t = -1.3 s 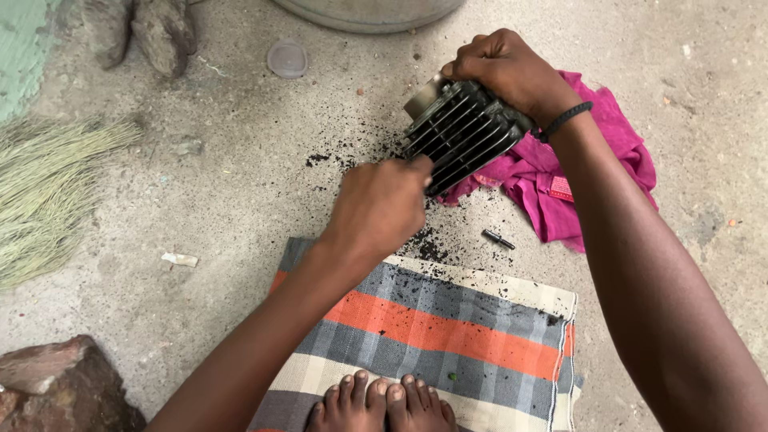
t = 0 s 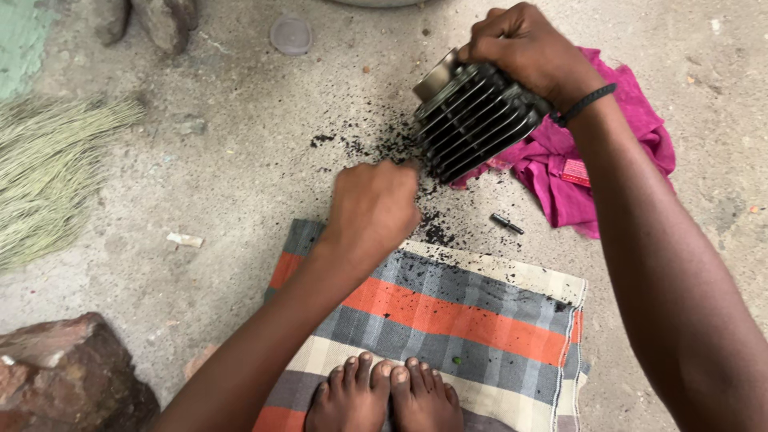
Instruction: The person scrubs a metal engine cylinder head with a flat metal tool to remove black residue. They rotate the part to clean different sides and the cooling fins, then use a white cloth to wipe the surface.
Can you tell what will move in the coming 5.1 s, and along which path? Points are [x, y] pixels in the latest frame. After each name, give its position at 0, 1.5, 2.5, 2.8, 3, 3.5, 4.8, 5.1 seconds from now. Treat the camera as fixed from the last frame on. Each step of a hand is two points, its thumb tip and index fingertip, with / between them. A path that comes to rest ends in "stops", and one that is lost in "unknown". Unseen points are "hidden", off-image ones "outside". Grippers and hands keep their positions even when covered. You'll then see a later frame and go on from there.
flat metal scraping tool: [416, 164] [426, 144] [445, 148] [451, 150] [417, 174] hidden hidden hidden
left hand: [396, 191]/[404, 174] [403, 168]/[403, 165] [419, 164]/[426, 163] [437, 171]/[432, 174] [406, 185]/[402, 192] [430, 168]/[431, 159] [390, 160]/[415, 157] [429, 172]/[439, 153]
right hand: [467, 53]/[479, 73] [468, 53]/[480, 73] [453, 56]/[449, 62] [458, 59]/[470, 73] [477, 52]/[477, 62] [477, 54]/[482, 66] [501, 48]/[496, 58] [500, 46]/[497, 53]

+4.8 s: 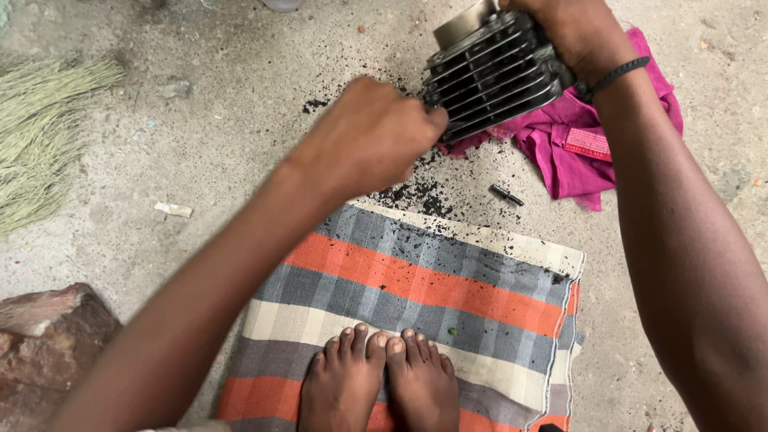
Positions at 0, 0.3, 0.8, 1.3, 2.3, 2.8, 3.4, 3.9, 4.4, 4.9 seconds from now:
finned metal engine cylinder: [493, 74] [488, 71] [486, 71] [483, 74] [478, 79] [462, 88] [465, 87] [468, 87] [464, 96] [466, 76]
flat metal scraping tool: hidden hidden hidden hidden hidden [391, 90] [404, 70] [408, 65] [413, 59] [305, 113]
left hand: [386, 129]/[412, 126] [427, 144]/[438, 123] [418, 134]/[431, 133] [383, 135]/[402, 136] [398, 92]/[400, 106] [367, 108]/[371, 109] [381, 92]/[385, 98] [391, 101]/[399, 93] [399, 102]/[402, 95] [301, 115]/[302, 137]
right hand: [511, 5]/[505, 17] [510, 3]/[507, 12] outside/[504, 6] outside/[490, 12] [478, 7]/[477, 18] [452, 18]/[479, 44] [459, 16]/[477, 43] [449, 16]/[467, 37] [436, 34]/[453, 53] [461, 2]/[456, 10]

